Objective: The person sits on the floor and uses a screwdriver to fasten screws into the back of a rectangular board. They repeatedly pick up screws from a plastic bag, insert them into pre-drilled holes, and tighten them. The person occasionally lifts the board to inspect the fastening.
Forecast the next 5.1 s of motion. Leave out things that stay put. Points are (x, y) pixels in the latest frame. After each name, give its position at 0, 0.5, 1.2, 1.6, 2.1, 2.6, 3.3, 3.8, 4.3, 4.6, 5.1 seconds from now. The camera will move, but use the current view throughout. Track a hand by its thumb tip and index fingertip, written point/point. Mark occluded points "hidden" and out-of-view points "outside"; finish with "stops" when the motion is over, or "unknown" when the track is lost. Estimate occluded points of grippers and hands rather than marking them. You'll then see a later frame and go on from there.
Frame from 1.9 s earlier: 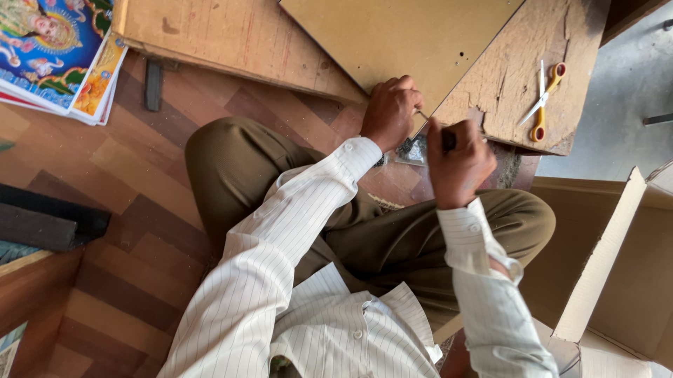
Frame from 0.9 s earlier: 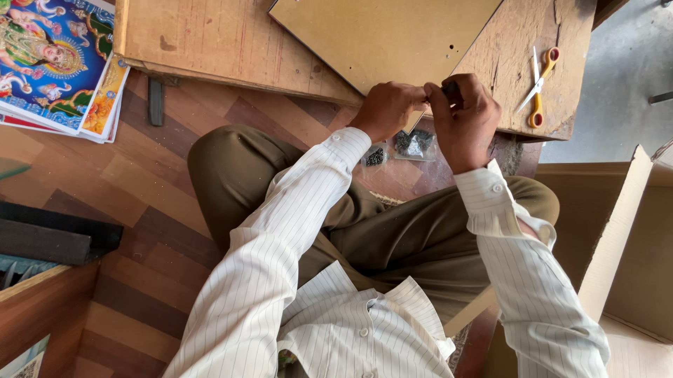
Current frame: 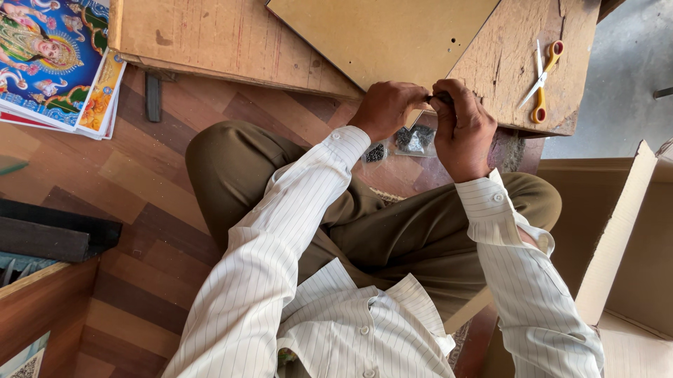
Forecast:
black-handled screwdriver: (441, 99) (439, 118) (455, 121) (464, 118) (457, 108) (465, 111) (470, 119) (460, 105) (461, 107) (470, 108) (463, 104)
left hand: (422, 101)/(428, 94) (408, 105)/(416, 94) (423, 127)/(421, 129) (429, 119)/(426, 123) (427, 118)/(426, 120) (441, 106)/(439, 109) (430, 104)/(433, 106) (433, 101)/(433, 104) (430, 104)/(438, 98) (432, 104)/(440, 98) (443, 99)/(442, 103)
right hand: (438, 97)/(441, 86) (440, 119)/(447, 122) (461, 142)/(461, 133) (468, 112)/(462, 119) (465, 117)/(466, 119) (466, 107)/(462, 111) (470, 105)/(462, 114) (464, 108)/(461, 107) (467, 119)/(474, 119) (472, 105)/(471, 112) (474, 115)/(461, 101)

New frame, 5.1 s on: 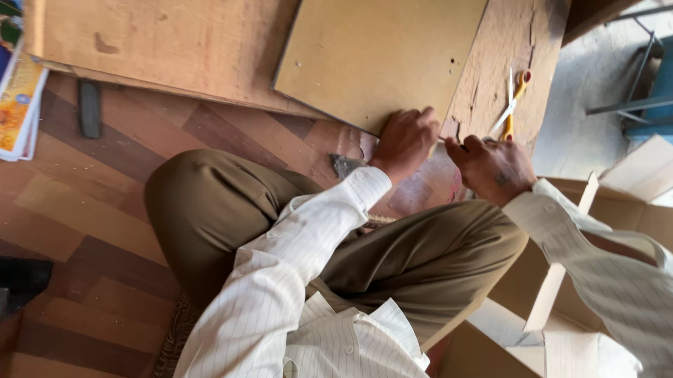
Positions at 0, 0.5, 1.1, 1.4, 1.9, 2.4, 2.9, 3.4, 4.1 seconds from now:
black-handled screwdriver: (450, 144) (452, 143) (448, 142) (445, 139) (457, 143) (446, 139) (448, 138) (450, 139) (465, 144)
left hand: (429, 134)/(428, 138) (419, 134)/(422, 135) (418, 133)/(422, 131) (417, 133)/(422, 134) (420, 135)/(423, 135) (417, 135)/(421, 135) (421, 134)/(422, 135) (419, 134)/(421, 135) (418, 115)/(422, 115)
right hand: (460, 157)/(448, 140) (455, 142)/(455, 145) (452, 142)/(446, 142) (459, 153)/(456, 145) (452, 140)/(452, 144) (460, 155)/(459, 150) (448, 140)/(456, 127) (453, 141)/(451, 139) (457, 153)/(460, 143)

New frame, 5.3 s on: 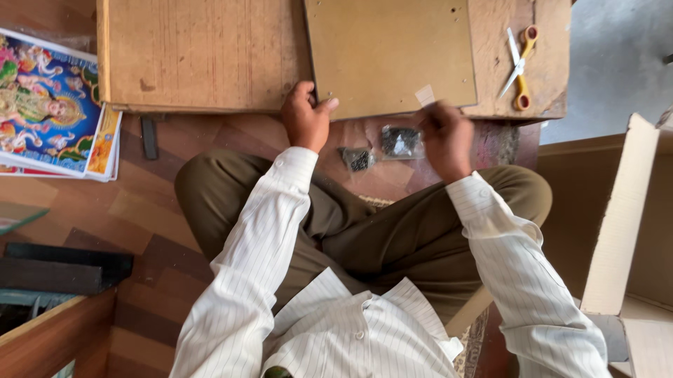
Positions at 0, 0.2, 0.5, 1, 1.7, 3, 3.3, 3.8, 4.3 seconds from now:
tan rectangular board: (390, 55) (390, 60) (390, 45) (386, 40) (380, 38) (389, 47) (391, 46) (390, 41) (391, 22)
black-handled screwdriver: (430, 109) (360, 171) (352, 170) (356, 162) (402, 136) (418, 109) (418, 109) (417, 109) (423, 109)
left hand: (336, 99)/(316, 85) (326, 94)/(312, 86) (318, 82)/(311, 73) (334, 96)/(309, 69) (368, 106)/(366, 104) (381, 99)/(384, 92) (387, 102)/(383, 99) stops
right hand: (419, 116)/(422, 115) (367, 173)/(367, 167) (367, 171)/(367, 171) (364, 168)/(363, 166) (388, 142)/(384, 143) (400, 106)/(404, 108) (399, 106)/(403, 109) (400, 106)/(403, 108) (404, 116)/(409, 106)

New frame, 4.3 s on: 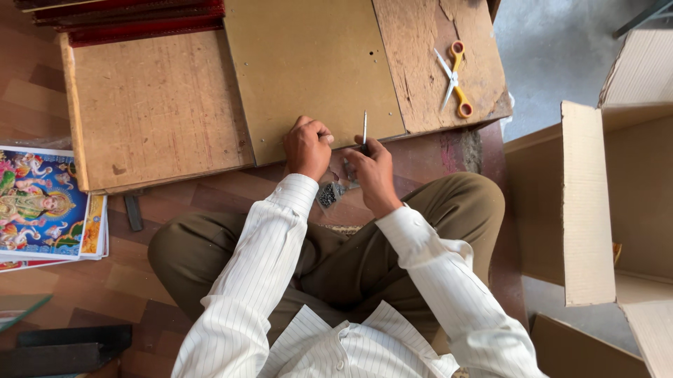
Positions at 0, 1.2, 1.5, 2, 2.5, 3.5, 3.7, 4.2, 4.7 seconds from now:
tan rectangular board: (313, 73) (305, 97) stops
black-handled screwdriver: (364, 141) (337, 152) (339, 152) (339, 151) (336, 149) (337, 145) (350, 148) (344, 144) (354, 147)
left hand: (329, 137)/(326, 138) (322, 137)/(320, 140) (321, 136)/(322, 140) (321, 137)/(323, 140) (318, 136)/(322, 141) stops
right hand: (347, 150)/(352, 140) (340, 157)/(338, 149) (340, 156)/(338, 148) (340, 154)/(337, 147) (342, 156)/(339, 150) (339, 148)/(336, 144) (345, 141)/(343, 146) (342, 150)/(344, 145) (347, 136)/(339, 150)

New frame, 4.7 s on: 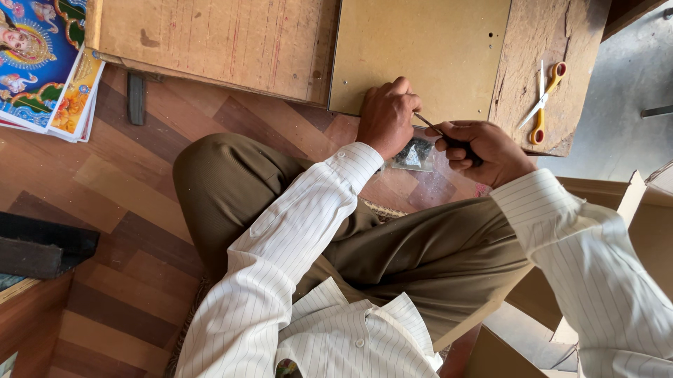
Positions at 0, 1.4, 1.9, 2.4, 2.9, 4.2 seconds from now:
tan rectangular board: (419, 58) (420, 59) (426, 57) (433, 64) (432, 68) (425, 57)
black-handled screwdriver: (448, 139) (468, 114) (487, 127) (483, 125) (485, 125) (476, 149)
left hand: (407, 111)/(416, 114) (408, 110)/(415, 113) (414, 123)/(416, 121) (414, 116)/(424, 116) (417, 114)/(421, 112) (417, 109)/(419, 109)
right hand: (446, 123)/(428, 134) (455, 113)/(462, 111) (511, 102)/(500, 110) (481, 98)/(476, 104) (479, 100)/(474, 106) (471, 132)/(479, 132)

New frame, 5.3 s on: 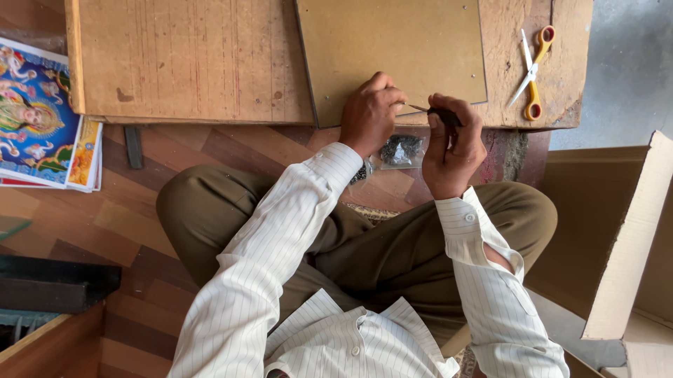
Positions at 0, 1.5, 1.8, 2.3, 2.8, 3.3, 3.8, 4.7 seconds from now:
tan rectangular board: (391, 55) (386, 51) (380, 27) (380, 16) (379, 15) (382, 30) (383, 34) (385, 40)
black-handled screwdriver: (437, 112) (417, 112) (407, 112) (411, 114) (422, 96) (476, 92) (427, 99) (428, 99)
right hand: (437, 114)/(451, 99) (410, 108)/(426, 90) (403, 117)/(414, 96) (401, 108)/(413, 102) (409, 93)/(421, 83) (468, 82)/(476, 77) (414, 97)/(413, 96) (414, 100)/(415, 101)

